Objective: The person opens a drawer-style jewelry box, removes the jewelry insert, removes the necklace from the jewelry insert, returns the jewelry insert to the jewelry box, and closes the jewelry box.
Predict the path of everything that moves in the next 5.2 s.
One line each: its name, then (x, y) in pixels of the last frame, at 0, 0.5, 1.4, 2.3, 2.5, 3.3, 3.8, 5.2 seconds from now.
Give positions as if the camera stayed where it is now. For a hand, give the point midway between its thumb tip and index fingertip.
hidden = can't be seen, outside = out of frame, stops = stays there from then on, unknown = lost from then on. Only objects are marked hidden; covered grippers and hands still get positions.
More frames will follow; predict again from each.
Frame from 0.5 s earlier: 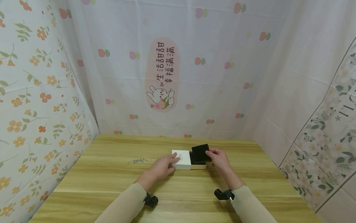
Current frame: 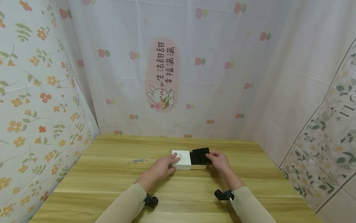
right hand: (209, 155) (209, 154) (206, 156) (204, 159) (203, 161) (209, 158) (208, 163) (207, 162)

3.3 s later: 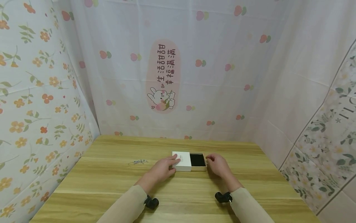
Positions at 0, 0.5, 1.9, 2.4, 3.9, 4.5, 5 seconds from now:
right hand: (209, 159) (208, 164) (207, 163) (207, 163) (205, 164) (202, 163) (201, 164)

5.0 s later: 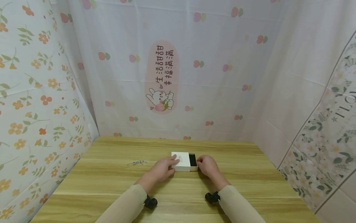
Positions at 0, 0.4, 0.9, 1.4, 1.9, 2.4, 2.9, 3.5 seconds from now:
left hand: (178, 166) (178, 165) (179, 165) (178, 165) (178, 165) (179, 166) (178, 164) (191, 174)
right hand: (200, 164) (199, 163) (197, 163) (192, 164) (192, 164) (192, 163) (196, 164) (200, 163)

